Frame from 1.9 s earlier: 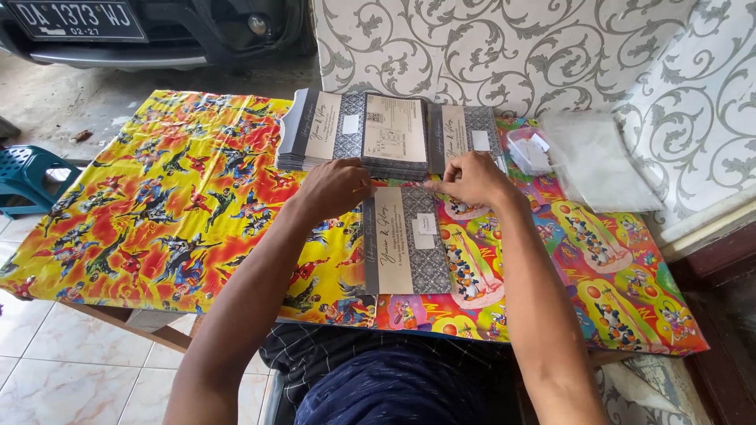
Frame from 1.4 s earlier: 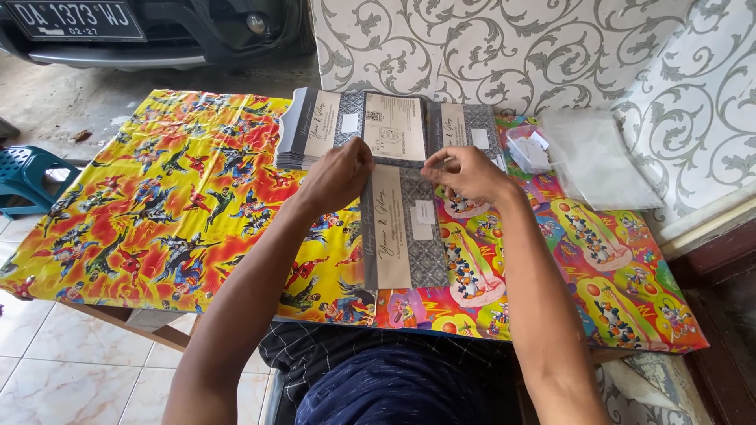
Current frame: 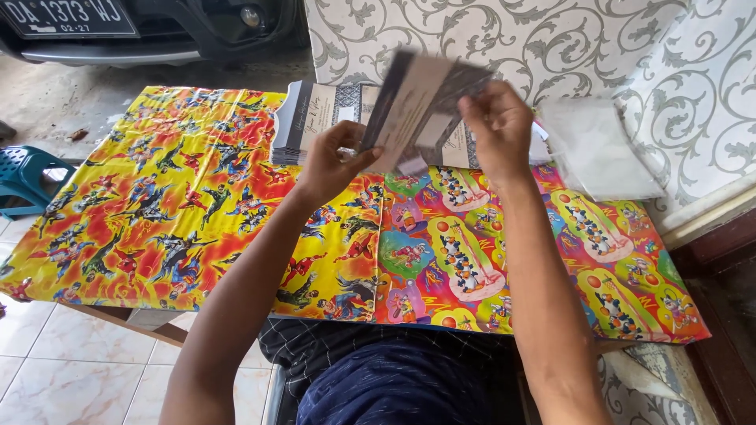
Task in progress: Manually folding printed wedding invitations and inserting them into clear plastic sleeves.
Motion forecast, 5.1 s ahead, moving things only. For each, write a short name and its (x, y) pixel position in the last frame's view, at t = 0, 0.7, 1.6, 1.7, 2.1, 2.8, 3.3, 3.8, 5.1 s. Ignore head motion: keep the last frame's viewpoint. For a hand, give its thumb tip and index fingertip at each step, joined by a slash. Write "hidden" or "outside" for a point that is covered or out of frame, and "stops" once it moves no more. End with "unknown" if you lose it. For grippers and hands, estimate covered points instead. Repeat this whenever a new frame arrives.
folded invitation in clear plastic sleeve: (422, 113) (386, 125) (379, 109) (376, 100) (381, 106) (417, 103) (402, 143) (404, 142) (411, 125)
left hand: (381, 150)/(376, 138) (382, 152)/(377, 135) (377, 139)/(366, 116) (371, 136)/(363, 118) (360, 127)/(338, 108) (357, 127)/(348, 110) (351, 127)/(330, 102) (354, 122)/(339, 101) (371, 154)/(362, 119)
right hand: (464, 98)/(465, 96) (419, 142)/(420, 140) (415, 139)/(416, 146) (415, 129)/(413, 135) (429, 118)/(429, 109) (427, 136)/(436, 119) (444, 145)/(446, 116) (441, 142)/(442, 126) (443, 121)/(453, 108)

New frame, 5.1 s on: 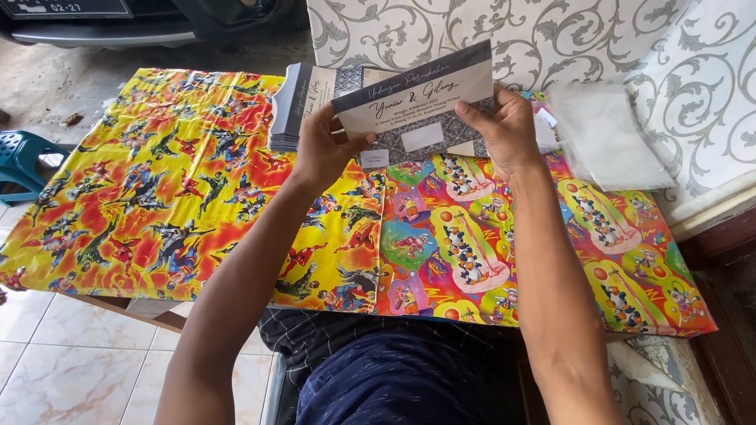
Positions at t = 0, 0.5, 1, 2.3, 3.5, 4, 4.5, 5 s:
folded invitation in clear plastic sleeve: (416, 109) (416, 101) (411, 101) (419, 96) (406, 135) (383, 67) (468, 43) (474, 76)
left hand: (373, 140)/(365, 103) (379, 142)/(363, 109) (381, 138)/(363, 108) (395, 163)/(366, 112) (367, 131)/(360, 108) (349, 110)/(330, 101) (361, 117)/(345, 106) (368, 128)/(361, 109)
right hand: (450, 105)/(461, 91) (460, 97)/(465, 82) (457, 96)/(461, 79) (465, 85)/(470, 76) (444, 150)/(443, 129) (411, 135)/(412, 115) (492, 99)/(493, 85) (508, 115)/(509, 106)

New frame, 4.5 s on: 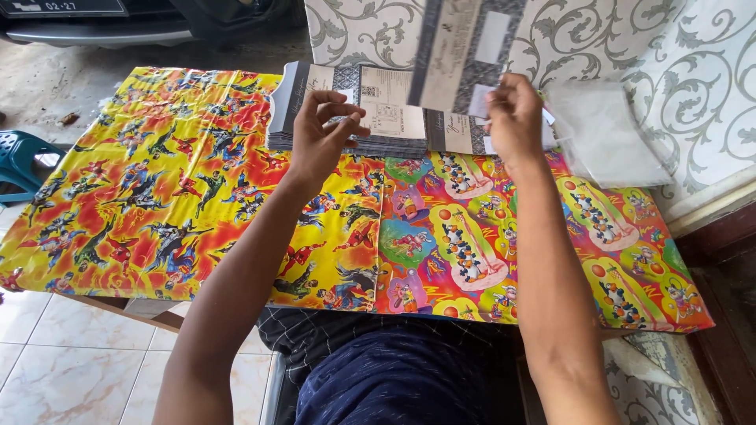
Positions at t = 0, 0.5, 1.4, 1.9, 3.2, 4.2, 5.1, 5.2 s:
folded invitation in clear plastic sleeve: (467, 41) (472, 75) (465, 112) (460, 109) (466, 106) stops
gray and cream invitation with scalloped flap: (351, 100) (351, 100) (351, 100) (351, 100) (344, 103) (383, 121) (385, 108) (386, 90)
left hand: (359, 116)/(344, 104) (366, 127)/(360, 108) (364, 130)/(363, 115) (364, 132)/(364, 117) (352, 150)/(351, 129) (359, 126)/(350, 125) (313, 111)/(314, 83) (313, 105)/(313, 79)
right hand: (491, 97)/(491, 83) (506, 114)/(508, 104) (506, 135)/(509, 126) (453, 158)/(450, 127) (420, 155)/(416, 132) (435, 128)/(423, 130) (460, 104)/(458, 97) (457, 99)/(459, 96)

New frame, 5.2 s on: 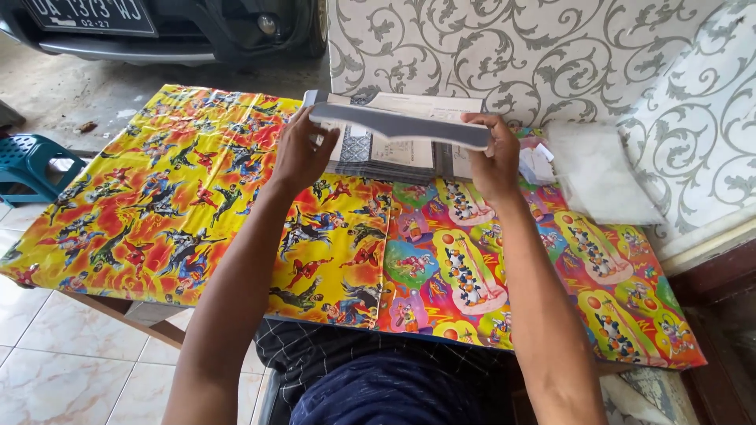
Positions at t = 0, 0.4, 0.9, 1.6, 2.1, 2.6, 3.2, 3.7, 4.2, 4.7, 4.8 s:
gray and cream invitation with scalloped flap: (402, 120) (414, 104) (405, 97) (398, 162) (397, 182) (393, 181) (395, 183) (397, 174) (397, 154) (400, 181) (401, 181)
left hand: (332, 129)/(335, 106) (344, 120)/(352, 118) (340, 114)/(350, 116) (350, 159)/(350, 163) (345, 188)/(343, 186) (330, 189)/(332, 168) (335, 199)/(350, 175) (344, 189)/(350, 177) (342, 188)/(346, 172) (349, 195)/(347, 154) (350, 197)/(352, 155)
right hand: (465, 132)/(468, 129) (461, 122)/(458, 119) (463, 130)/(459, 140) (447, 158)/(452, 170) (445, 184)/(452, 192) (446, 204)/(449, 196) (454, 198)/(448, 171) (449, 199)/(448, 183) (446, 183)/(454, 187) (443, 195)/(449, 184) (443, 195)/(450, 184)

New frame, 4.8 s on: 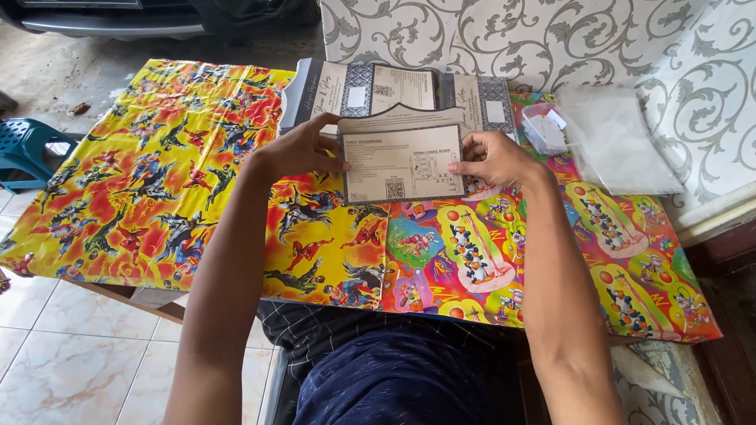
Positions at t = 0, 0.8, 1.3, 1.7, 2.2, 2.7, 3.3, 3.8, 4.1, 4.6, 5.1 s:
left hand: (348, 174)/(350, 129) (349, 189)/(346, 147) (354, 199)/(345, 146) (356, 201)/(346, 150) (357, 201)/(344, 151) (359, 200)/(344, 151) stops
right hand: (447, 169)/(454, 157) (345, 214)/(381, 208) (340, 215)/(383, 208) (353, 215)/(389, 207) (409, 205)/(434, 200) (460, 198)/(477, 190) (445, 196)/(463, 190) (350, 212)/(394, 211) stops

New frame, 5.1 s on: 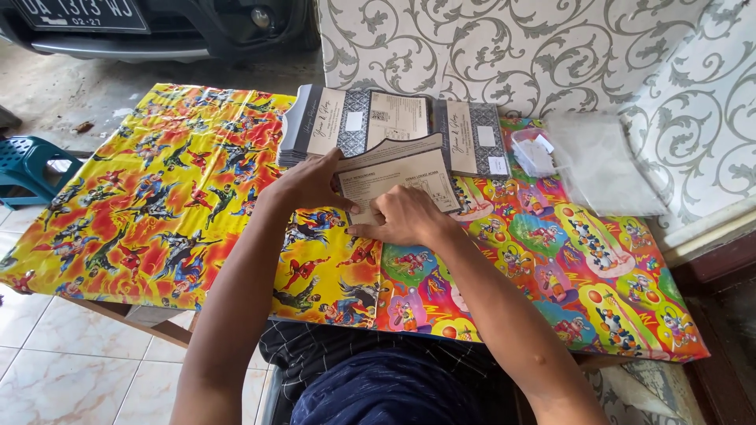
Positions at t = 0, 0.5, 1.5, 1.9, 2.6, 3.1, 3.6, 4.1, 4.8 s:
right hand: (347, 230)/(387, 231) (349, 231)/(388, 231) (364, 227)/(399, 223) (394, 225)/(424, 217) (466, 210)/(481, 203) (388, 210)/(422, 208) (348, 231)/(390, 230) (347, 234)/(388, 231) (380, 226)/(412, 213)

